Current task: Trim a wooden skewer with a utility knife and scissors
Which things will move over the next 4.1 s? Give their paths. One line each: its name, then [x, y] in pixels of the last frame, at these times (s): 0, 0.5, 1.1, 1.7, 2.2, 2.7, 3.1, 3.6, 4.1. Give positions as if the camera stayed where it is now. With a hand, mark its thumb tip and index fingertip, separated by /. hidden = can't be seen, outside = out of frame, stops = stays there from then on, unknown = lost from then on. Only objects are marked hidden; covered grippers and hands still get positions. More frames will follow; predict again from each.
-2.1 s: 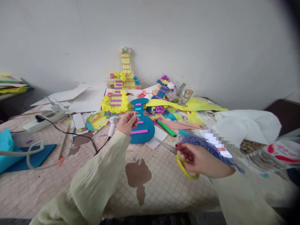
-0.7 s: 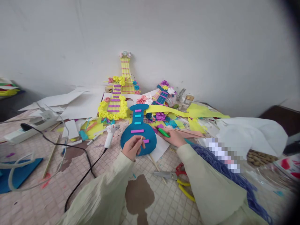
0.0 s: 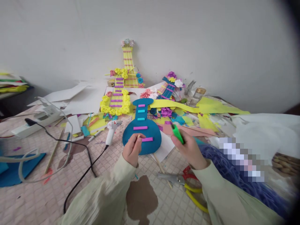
green utility knife: [177, 133] [165, 150] [162, 152] [162, 153] [167, 156] [174, 147] [166, 157] stops
short wooden skewer piece: [139, 137] [147, 143] [147, 145] [148, 145] [148, 156] [150, 151] [151, 152] stops
left hand: [141, 137]/[145, 139] [148, 146]/[152, 149] [147, 149]/[154, 149] [147, 150]/[152, 152] [148, 163]/[153, 169] [150, 153]/[155, 162] [151, 154]/[156, 160] [153, 155]/[158, 158] [153, 155]/[157, 156]
right hand: [172, 137]/[175, 140] [164, 157]/[167, 152] [161, 161]/[168, 155] [161, 163]/[168, 157] [170, 153]/[177, 150] [171, 155]/[169, 143] [163, 167]/[168, 159] [163, 165]/[170, 159] [163, 164]/[170, 158]

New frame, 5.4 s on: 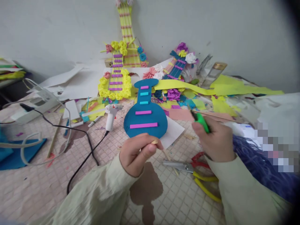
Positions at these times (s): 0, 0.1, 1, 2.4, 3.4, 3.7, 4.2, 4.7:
green utility knife: [201, 121] [190, 133] [176, 147] [209, 117] [179, 150] [180, 149] [179, 150] [177, 150]
short wooden skewer piece: [154, 142] [155, 141] [158, 138] [145, 169] [160, 141] [161, 142] [161, 141] [156, 141]
left hand: [154, 149]/[163, 155] [154, 145]/[162, 146] [158, 141]/[162, 145] [150, 161]/[159, 168] [159, 148]/[165, 145] [160, 147]/[167, 147] [160, 149]/[167, 146] [157, 141]/[160, 150]
right hand: [194, 123]/[201, 131] [182, 137]/[188, 137] [168, 154]/[176, 148] [193, 124]/[203, 134] [168, 158]/[180, 152] stops

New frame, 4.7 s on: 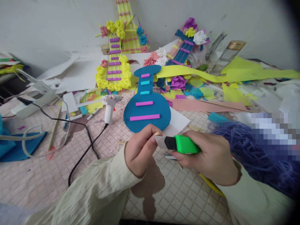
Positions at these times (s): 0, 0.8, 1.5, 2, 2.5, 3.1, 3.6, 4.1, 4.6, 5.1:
green utility knife: [182, 144] [183, 147] [182, 153] [208, 111] [186, 122] [184, 124] [190, 125] [183, 128] [179, 138] [180, 139]
short wooden skewer piece: [157, 134] [160, 138] [159, 145] [150, 132] [158, 129] [161, 132] [163, 133] [155, 126] [157, 130] [159, 131]
left hand: [158, 134]/[161, 144] [159, 141]/[167, 147] [157, 148]/[165, 155] [149, 138]/[157, 158] [155, 126]/[163, 150] [165, 132]/[165, 136] [164, 135]/[161, 135] [160, 130]/[160, 130] [156, 136]/[165, 134] [157, 134]/[167, 136]
right hand: [171, 152]/[184, 147] [171, 156]/[183, 153] [170, 169]/[180, 157] [193, 118]/[195, 125] [164, 131]/[157, 126] [166, 124]/[162, 125] [165, 135]/[164, 134] [178, 135]/[181, 133] [172, 148]/[180, 139] [174, 148]/[182, 140]

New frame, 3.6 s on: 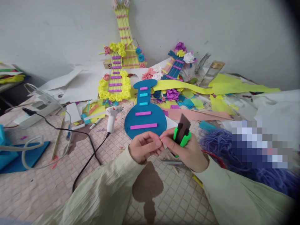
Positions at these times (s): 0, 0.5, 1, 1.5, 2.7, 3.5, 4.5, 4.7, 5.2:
green utility knife: [181, 134] [177, 136] [173, 145] [175, 146] [176, 150] [183, 141] [177, 149] [177, 149] [178, 154]
short wooden skewer piece: [160, 141] [154, 135] [156, 139] [157, 139] [157, 145] [156, 141] [160, 143] [160, 144] [158, 150]
left hand: [161, 142]/[159, 143] [158, 139]/[158, 138] [155, 143]/[162, 141] [156, 142]/[164, 143] [154, 149]/[162, 152] [156, 145]/[163, 147] [158, 145]/[165, 148] [158, 146]/[165, 148] [161, 164]/[166, 170]
right hand: [162, 142]/[161, 142] [173, 142]/[175, 140] [168, 153]/[175, 145] [169, 153]/[177, 146] [167, 155]/[177, 150] [176, 147]/[185, 148] [169, 154]/[179, 151] [170, 156]/[179, 153] [171, 148]/[183, 148]

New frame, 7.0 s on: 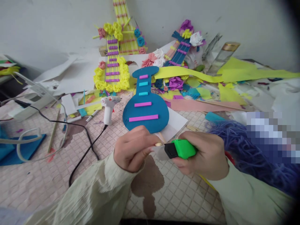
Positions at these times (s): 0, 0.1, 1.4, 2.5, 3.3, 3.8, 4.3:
green utility knife: [180, 149] [181, 149] [186, 141] [204, 117] [188, 144] [205, 119] [205, 104]
short wooden skewer piece: [158, 144] [158, 145] [158, 137] [159, 154] [170, 140] hidden hidden
left hand: [157, 148]/[165, 151] [157, 148]/[165, 151] [160, 142]/[165, 143] [164, 160]/[170, 157] [169, 142]/[170, 148] [165, 140]/[168, 143] [159, 133]/[161, 117]
right hand: [169, 155]/[183, 152] [169, 155]/[183, 152] [176, 147]/[188, 146] [193, 125]/[200, 136] [174, 148]/[172, 145] [198, 122]/[203, 125] [203, 109]/[204, 104]

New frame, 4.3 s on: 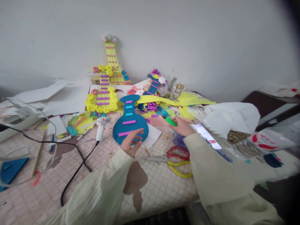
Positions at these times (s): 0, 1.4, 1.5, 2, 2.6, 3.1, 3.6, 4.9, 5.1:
scissors with red and yellow handles: [168, 161] [168, 161] [168, 161] [169, 159] [191, 131] [154, 126] [147, 141] stops
longer wooden skewer: [115, 155] [115, 155] [116, 155] [124, 158] [138, 129] [130, 126] [133, 123] [137, 126] [137, 127]
left hand: [142, 141]/[143, 130] [162, 201]/[163, 172] [130, 161]/[132, 149] [128, 157]/[127, 157] [140, 130]/[141, 129] [132, 128]/[130, 127] [131, 129]/[130, 124] [134, 131]/[136, 128] [134, 131]/[136, 129]
right hand: [170, 124]/[170, 121] [169, 160]/[136, 162] [170, 173]/[153, 164] [177, 164]/[173, 154] [188, 137]/[183, 133] [152, 126]/[148, 125] [140, 150]/[141, 137] [140, 153]/[141, 143] [138, 156]/[140, 143]

